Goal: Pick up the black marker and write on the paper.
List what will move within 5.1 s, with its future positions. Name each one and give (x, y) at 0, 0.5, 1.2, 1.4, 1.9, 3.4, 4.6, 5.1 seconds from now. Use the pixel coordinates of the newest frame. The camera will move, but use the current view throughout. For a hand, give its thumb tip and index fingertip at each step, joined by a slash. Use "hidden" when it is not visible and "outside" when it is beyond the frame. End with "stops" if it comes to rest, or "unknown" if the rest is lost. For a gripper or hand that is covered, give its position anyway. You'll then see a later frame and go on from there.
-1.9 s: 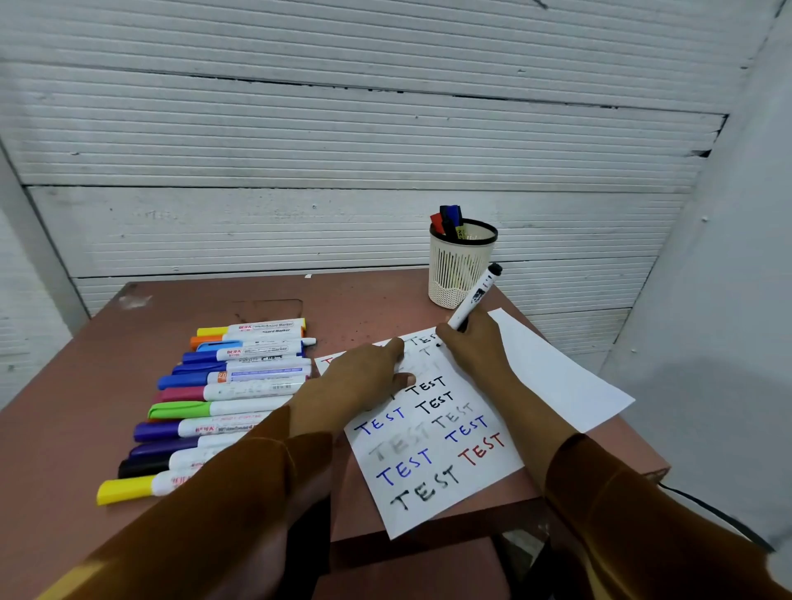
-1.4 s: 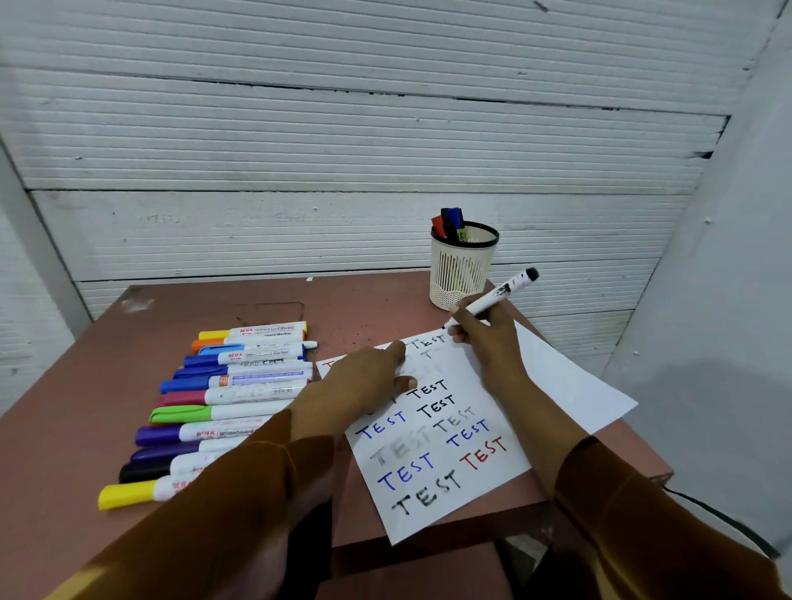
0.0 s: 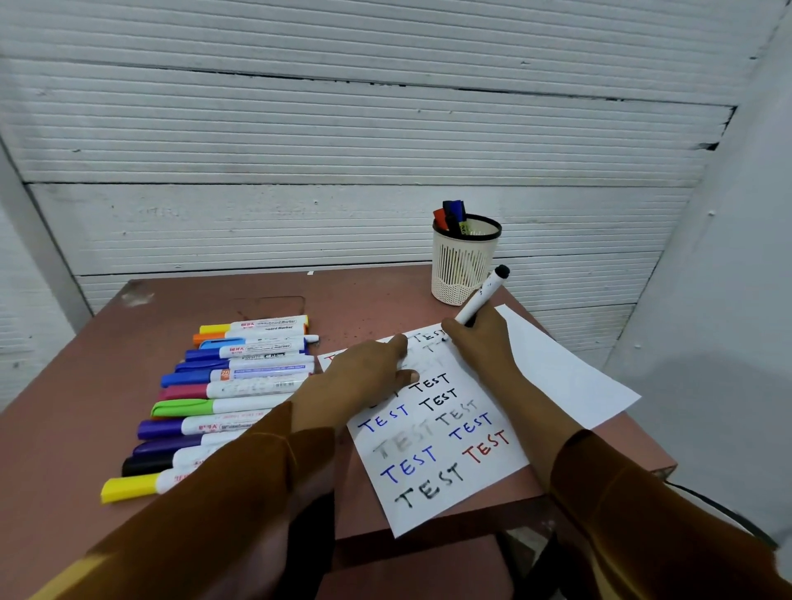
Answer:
white marker with black ends: (478, 301) (480, 297) (474, 298) (475, 297) (477, 298) (494, 295) (498, 295) (504, 300)
right hand: (445, 322)/(459, 320) (445, 320)/(449, 318) (444, 322)/(454, 325) (444, 323)/(456, 326) (448, 322)/(459, 325) (457, 320)/(461, 316) (463, 314)/(474, 310) (461, 301)/(471, 302)

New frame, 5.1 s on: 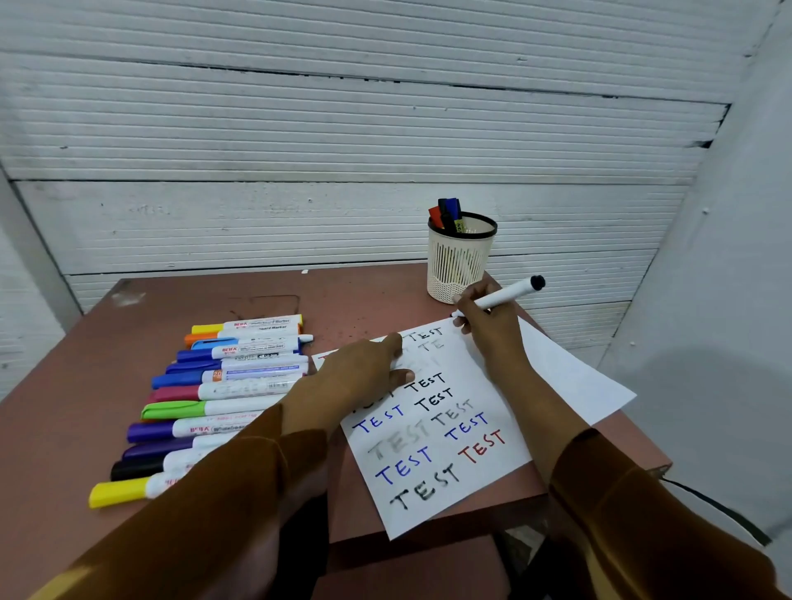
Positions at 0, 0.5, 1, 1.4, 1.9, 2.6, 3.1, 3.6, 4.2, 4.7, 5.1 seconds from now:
white marker with black ends: (500, 298) (487, 295) (483, 295) (502, 293) (491, 294) (492, 292) (495, 290) (484, 293) (495, 293) stops
right hand: (456, 300)/(467, 301) (452, 316)/(462, 314) (448, 318)/(459, 318) (461, 313)/(471, 311) (455, 316)/(466, 314) (458, 314)/(470, 305) (460, 316)/(466, 310) (454, 320)/(461, 314) (465, 316)/(476, 315) (458, 317)/(461, 305) (462, 317)/(468, 308)

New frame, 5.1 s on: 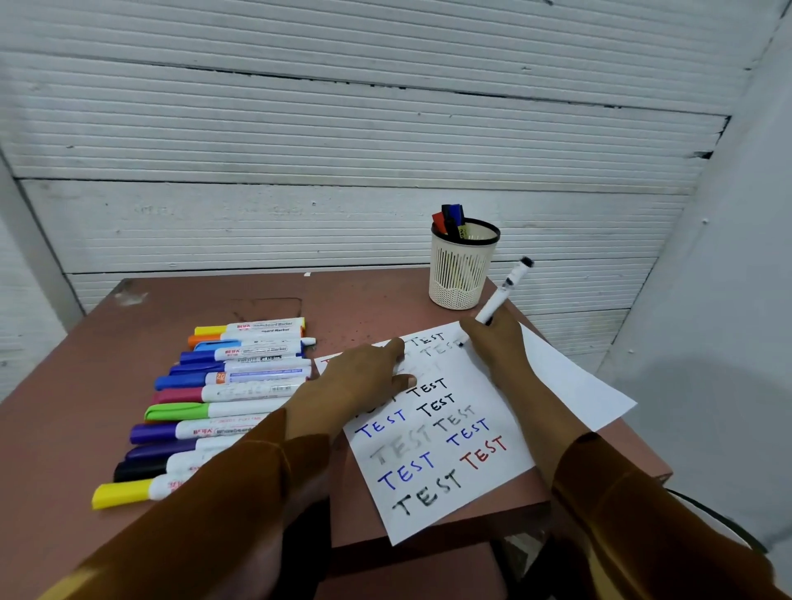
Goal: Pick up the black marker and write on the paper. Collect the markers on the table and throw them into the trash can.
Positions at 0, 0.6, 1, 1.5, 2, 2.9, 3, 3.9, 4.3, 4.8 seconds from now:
white marker with black ends: (499, 298) (477, 301) (453, 303) (375, 308) (312, 293) (487, 162) (495, 160) hidden hidden hidden
black marker cap: hidden (381, 342) (376, 320) (312, 296) (291, 269) (492, 118) (507, 121) hidden hidden hidden
left hand: (417, 374)/(401, 351) (386, 346)/(392, 331) (388, 326)/(385, 316) (309, 278)/(318, 282) (275, 234)/(286, 242) (157, 272)/(181, 281) (138, 282)/(156, 292) (122, 323)/(142, 334) (114, 339)/(133, 348) (133, 368)/(136, 365)
right hand: (465, 322)/(470, 313) (462, 299)/(460, 292) (440, 303)/(446, 295) (389, 312)/(405, 300) (312, 294)/(325, 317) (480, 171)/(485, 169) (489, 166)/(494, 165) (411, 227)/(412, 206) (183, 448)/(181, 399) (183, 494)/(186, 396)

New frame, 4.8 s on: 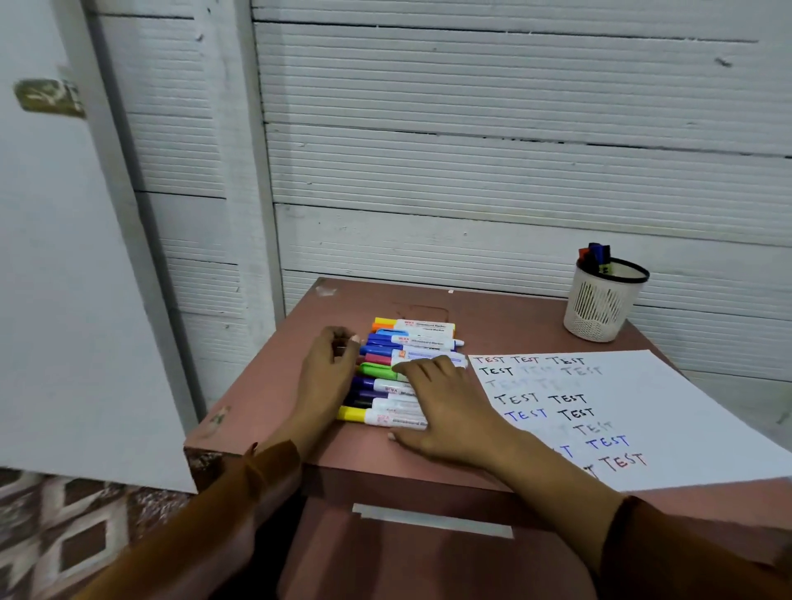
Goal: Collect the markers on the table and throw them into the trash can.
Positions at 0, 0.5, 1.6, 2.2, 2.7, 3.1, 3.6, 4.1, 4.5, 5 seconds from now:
bunch of yellow, black, purple and light green markers: (384, 398) (370, 407) (389, 360) (387, 361) (358, 357) (356, 354) (353, 353) (356, 356) (359, 351) (404, 343)
bunch of pink, orange and blue markers: (402, 359) (402, 359) (402, 359) (402, 359) (402, 359) (402, 359) (401, 370) (407, 364) (399, 356) (441, 320)
left hand: (354, 333)/(355, 332) (349, 333)/(355, 335) (330, 310)/(359, 334) (396, 349)/(393, 329) (380, 353)/(388, 340) (375, 339)/(379, 337) (365, 332)/(365, 334) (372, 334)/(371, 343) (373, 326)/(370, 335) (428, 330)/(419, 334)
right hand: (385, 423)/(388, 358) (380, 442)/(361, 371) (374, 372)/(388, 355) (363, 365)/(374, 342) (352, 375)/(383, 319) (353, 401)/(368, 317) (386, 402)/(395, 343) (390, 390)/(397, 360) (397, 373)/(407, 351) (414, 339)/(436, 324)

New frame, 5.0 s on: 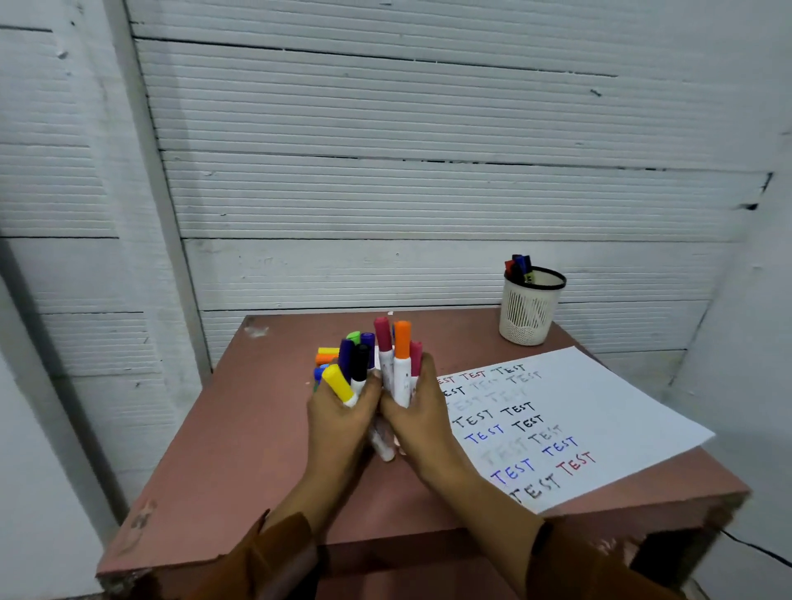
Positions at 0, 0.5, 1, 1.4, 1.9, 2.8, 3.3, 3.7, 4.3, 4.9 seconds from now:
bunch of yellow, black, purple and light green markers: (354, 381) (369, 384) (371, 371) (375, 368) (695, 304) (699, 554) outside outside outside hidden
bunch of pink, orange and blue markers: (398, 365) (412, 371) (415, 368) (423, 364) (689, 310) (740, 590) outside outside outside hidden
left hand: (381, 369)/(372, 374) (399, 387)/(394, 357) (402, 370)/(394, 363) (399, 368)/(391, 355) (679, 309)/(667, 293) (739, 560)/(730, 553) outside outside outside (450, 317)/(454, 301)
right hand: (369, 382)/(388, 360) (383, 391)/(401, 372) (390, 384)/(410, 375) (394, 379)/(412, 369) (675, 320)/(703, 313) (753, 565)/(765, 564) outside outside outside (477, 330)/(478, 307)

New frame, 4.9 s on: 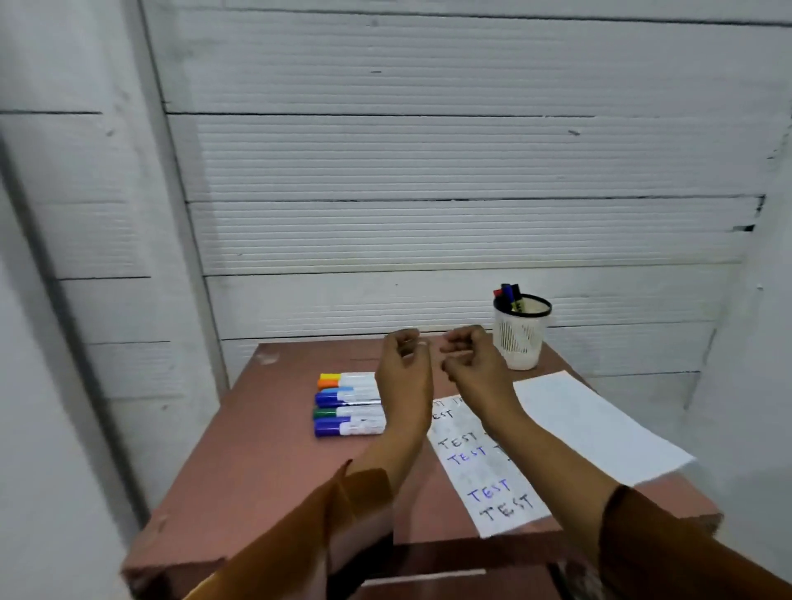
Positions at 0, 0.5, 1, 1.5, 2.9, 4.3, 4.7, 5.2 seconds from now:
bunch of blue and dark green markers: (350, 418) (350, 418) (335, 416) (304, 390) (303, 377) (311, 380) (348, 338) (608, 329)
bunch of yellow, orange and light blue markers: (348, 384) (348, 384) (348, 384) (348, 384) (347, 397) (359, 383) (400, 345) (669, 348)
left hand: (420, 346)/(422, 332) (299, 396)/(300, 385) (313, 399)/(308, 386) (331, 376)/(296, 368) (322, 373)/(312, 364) (332, 385)/(324, 371) (371, 342)/(360, 326) (636, 338)/(611, 314)
right hand: (445, 357)/(444, 337) (352, 432)/(349, 383) (344, 436)/(337, 395) (304, 406)/(298, 409) (332, 402)/(340, 395) (329, 390)/(343, 368) (366, 358)/(382, 334) (639, 344)/(666, 320)

